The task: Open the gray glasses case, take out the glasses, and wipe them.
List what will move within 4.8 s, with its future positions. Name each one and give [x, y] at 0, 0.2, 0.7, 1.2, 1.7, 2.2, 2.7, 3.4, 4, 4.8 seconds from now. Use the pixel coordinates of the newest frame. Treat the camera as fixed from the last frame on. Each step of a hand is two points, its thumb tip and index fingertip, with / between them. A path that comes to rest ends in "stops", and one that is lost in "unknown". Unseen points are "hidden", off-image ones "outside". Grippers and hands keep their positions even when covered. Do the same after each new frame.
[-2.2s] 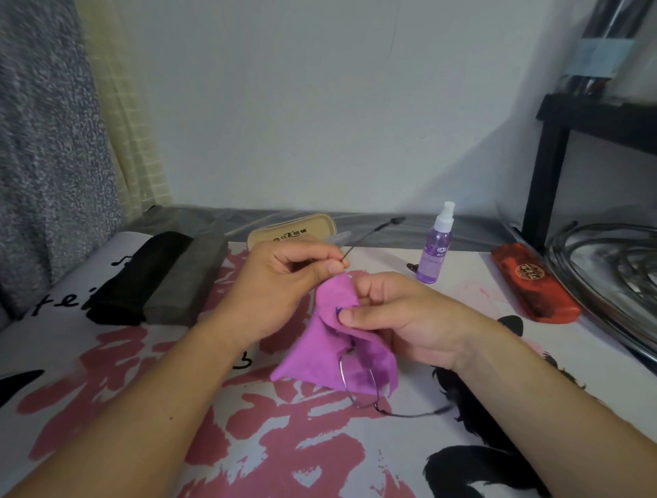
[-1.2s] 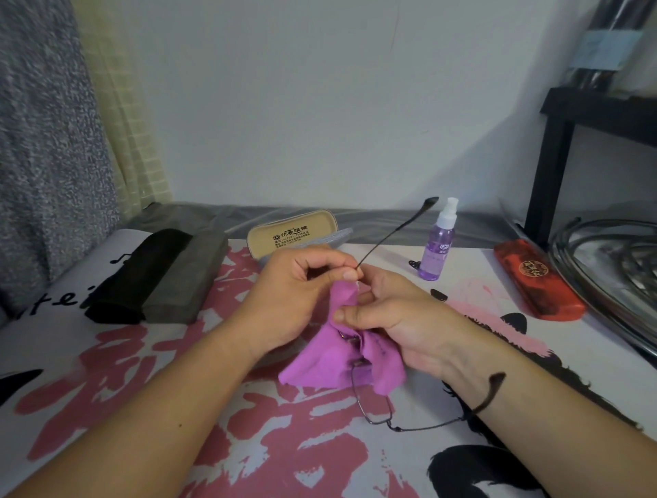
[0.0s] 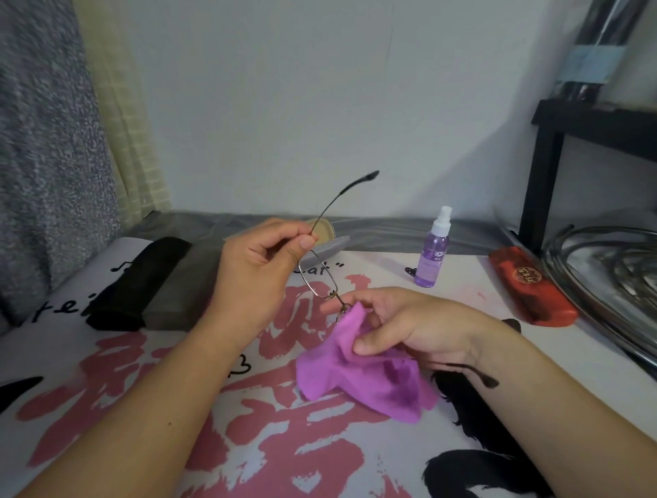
pink cleaning cloth: [364, 372] [376, 351] [377, 319] [387, 282] [403, 240] [347, 249] [348, 251] [341, 255] [339, 258] [337, 239]
dark wire-frame glasses: [342, 304] [350, 299] [338, 282] [349, 324] stops
left hand: [310, 238]/[317, 227] [313, 241]/[319, 228] [295, 232]/[300, 222] [278, 321]/[292, 331] [289, 270]/[307, 265] [312, 227]/[323, 223] [314, 257]/[280, 182] [293, 236]/[309, 230] [284, 234]/[304, 223] [294, 246]/[294, 189]
right hand: [354, 359]/[323, 321] [351, 328]/[332, 286] [381, 282]/[370, 266] [402, 261]/[393, 222] [422, 238]/[410, 199] [376, 207]/[376, 206] [384, 230]/[381, 208] [396, 232]/[386, 219] [401, 235]/[382, 232] [391, 248]/[385, 187]

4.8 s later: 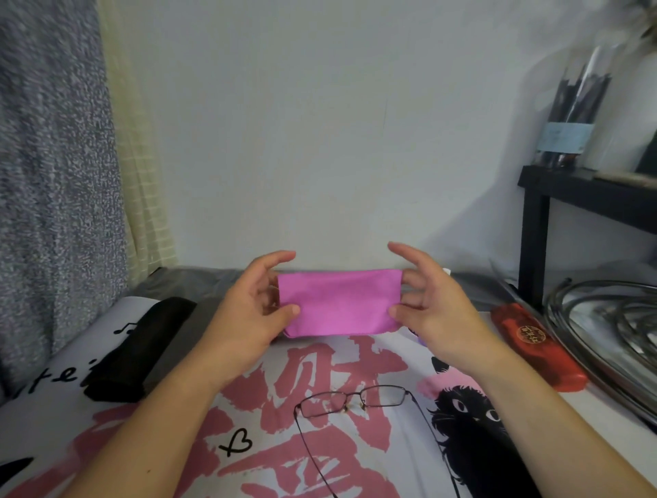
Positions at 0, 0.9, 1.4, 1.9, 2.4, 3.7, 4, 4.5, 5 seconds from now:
pink cleaning cloth: [340, 303] [343, 311] [312, 289] [311, 322] [315, 327] hidden hidden hidden hidden
dark wire-frame glasses: [353, 397] [353, 397] [353, 397] [353, 397] [353, 397] [357, 391] [360, 384] [355, 384] [379, 322]
light gray rounded glasses case: [316, 284] [316, 284] [316, 284] [299, 307] [303, 312] [309, 307] stops
left hand: [298, 310]/[299, 257] [287, 299]/[312, 302] [266, 297]/[280, 291] [273, 319]/[288, 328] [293, 323]/[276, 342] [315, 406]/[305, 390] [310, 392]/[309, 379] [316, 385]/[310, 382] [299, 326]/[305, 319]
right hand: [393, 310]/[385, 253] [393, 292]/[383, 305] [358, 289]/[344, 285] [339, 306]/[341, 315] [350, 317]/[348, 326] [425, 427]/[415, 411] [410, 413]/[414, 386] [360, 401]/[358, 389] [380, 340]/[383, 324]

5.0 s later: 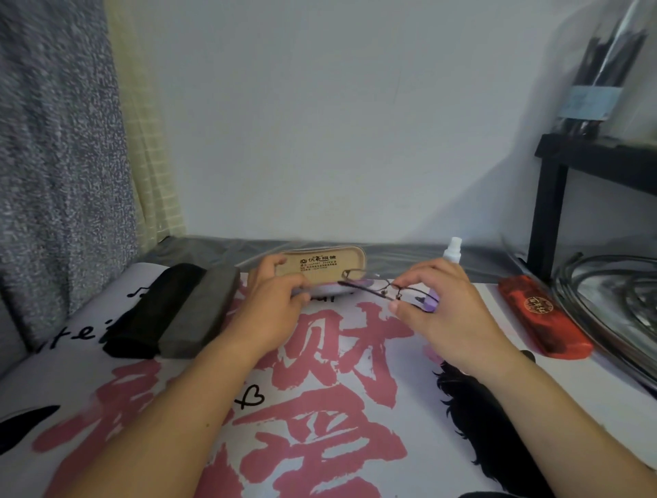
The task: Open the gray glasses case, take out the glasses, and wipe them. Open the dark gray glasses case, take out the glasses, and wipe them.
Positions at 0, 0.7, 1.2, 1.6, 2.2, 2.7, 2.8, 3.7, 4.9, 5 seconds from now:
pink cleaning cloth: hidden [346, 324] [350, 326] [363, 328] [371, 333] hidden hidden hidden hidden hidden
dark wire-frame glasses: [388, 289] [358, 310] [357, 325] [368, 326] [370, 333] hidden hidden hidden hidden hidden
light gray rounded glasses case: [322, 271] [351, 308] [353, 310] [363, 310] [368, 322] [366, 327] [367, 326] [473, 296] [519, 309] [519, 309]
purple spray bottle: [451, 255] [451, 255] [451, 255] [451, 255] [451, 255] [451, 255] [451, 255] [636, 314] [305, 311] [287, 304]
dark gray rectangular glasses case: [202, 311] [202, 311] [202, 311] [202, 311] [202, 311] [202, 311] [202, 311] [202, 311] [211, 301] [208, 302]
left hand: [308, 292]/[314, 286] [342, 334]/[333, 293] [343, 335]/[334, 291] [344, 339]/[342, 275] [349, 345]/[355, 289] [353, 356]/[351, 320] [353, 347]/[346, 312] [490, 314]/[457, 283] [223, 324]/[198, 301] [224, 326]/[206, 301]
right hand: [389, 306]/[392, 291] [364, 334]/[368, 313] [370, 313]/[370, 315] [390, 282]/[387, 283] [395, 298]/[382, 293] [385, 345]/[380, 321] [382, 339]/[379, 321] [572, 320]/[596, 324] [289, 302]/[294, 295] [270, 295]/[278, 290]

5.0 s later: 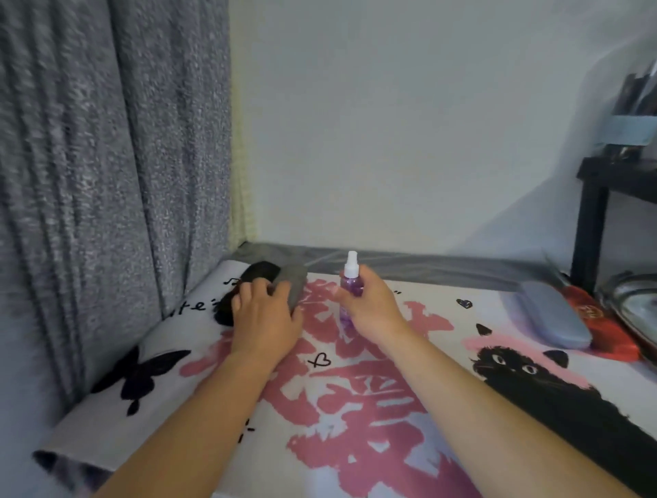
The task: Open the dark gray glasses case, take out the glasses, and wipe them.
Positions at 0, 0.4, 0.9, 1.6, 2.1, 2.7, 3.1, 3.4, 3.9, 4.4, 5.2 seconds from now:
purple spray bottle: [351, 290] [342, 278] stops
dark gray rectangular glasses case: [288, 287] [290, 290] [307, 310] [384, 347] [384, 345] [377, 336] [377, 334] [373, 342] stops
clear-frame glasses: hidden hidden hidden [381, 340] [381, 340] [387, 317] [426, 336] [433, 345] [433, 343] [449, 346] [449, 349]
left hand: [298, 308]/[284, 288] [311, 310]/[296, 300] [272, 293]/[283, 287] [363, 362]/[356, 297] [363, 360]/[354, 303] [356, 351]/[345, 298] [351, 333]/[349, 301] [393, 319]/[400, 306] [379, 288]/[398, 291] [417, 319]/[417, 321] [425, 324]/[414, 317]
right hand: [336, 285]/[341, 281] [321, 286]/[336, 270] [310, 335]/[319, 302] [418, 313]/[425, 337] [416, 326]/[425, 340] [433, 315]/[430, 317] [481, 354]/[479, 355] [474, 369]/[475, 368] [490, 371]/[480, 352] [525, 387]/[503, 388] [491, 358]/[490, 366]

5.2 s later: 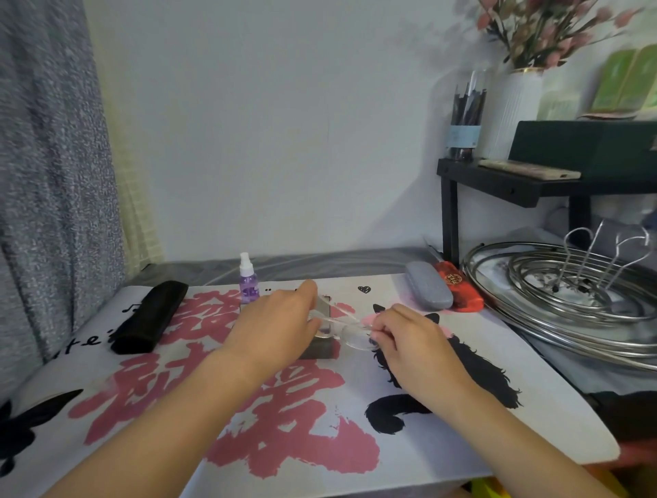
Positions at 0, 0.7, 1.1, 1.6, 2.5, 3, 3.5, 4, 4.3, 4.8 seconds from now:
clear-frame glasses: [341, 328] [403, 331] [394, 316] [333, 300] stops
yellow cleaning cloth: [289, 333] [289, 333] [289, 333] [289, 333] [277, 333] [263, 315] [266, 315] [250, 305] [263, 353] [263, 365]
left hand: [320, 310]/[309, 306] [333, 313]/[337, 325] [240, 321]/[246, 321] [234, 326]/[238, 332] [250, 328]/[252, 329] [243, 299]/[247, 301] [228, 289]/[230, 291] [221, 269]/[214, 272] [211, 258]/[204, 262] [212, 296]/[217, 300]
right hand: [375, 329]/[375, 335] [439, 314]/[439, 320] [428, 278]/[428, 282] [317, 320]/[315, 325] [317, 322]/[309, 328] [269, 317]/[264, 308] [286, 298]/[282, 286] [292, 269]/[295, 270] [291, 269]/[294, 270] [304, 279]/[299, 284]

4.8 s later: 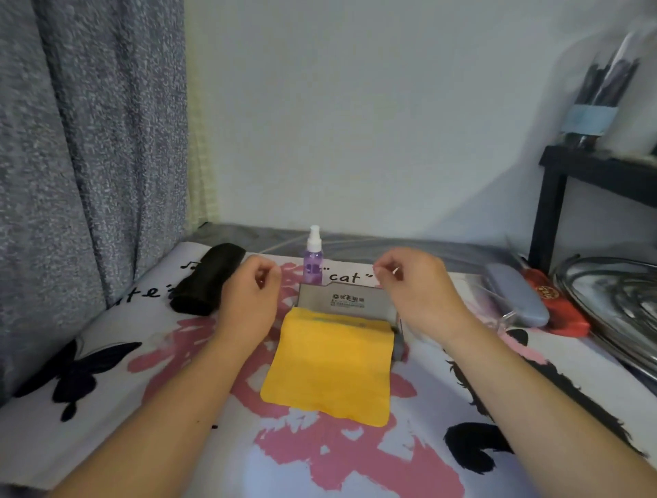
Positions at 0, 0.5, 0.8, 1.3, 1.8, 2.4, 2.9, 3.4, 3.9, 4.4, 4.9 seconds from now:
purple spray bottle: [313, 260] [319, 241] [516, 289] outside outside [450, 253] [441, 251] [438, 263] [447, 255] [446, 268] [484, 275]
clear-frame glasses: [499, 318] [499, 318] [499, 318] [568, 353] [555, 339] [376, 235] [381, 234] [390, 241] [379, 244] [378, 249] [377, 251]
left hand: [275, 269]/[279, 274] [279, 277]/[285, 285] [285, 283]/[293, 284] [469, 344]/[465, 354] [439, 298]/[449, 307] [318, 236]/[321, 234] [324, 250]/[325, 248] [339, 262]/[341, 261] [341, 267]/[340, 265] stops
right hand: [379, 266]/[373, 271] [317, 235]/[322, 240] [499, 266]/[494, 245] [588, 306]/[572, 315] [570, 305]/[552, 316] [400, 229]/[393, 249] [444, 223]/[421, 277] [413, 227]/[406, 282] [390, 212]/[412, 252] [398, 212]/[415, 254] [444, 213]/[451, 243]

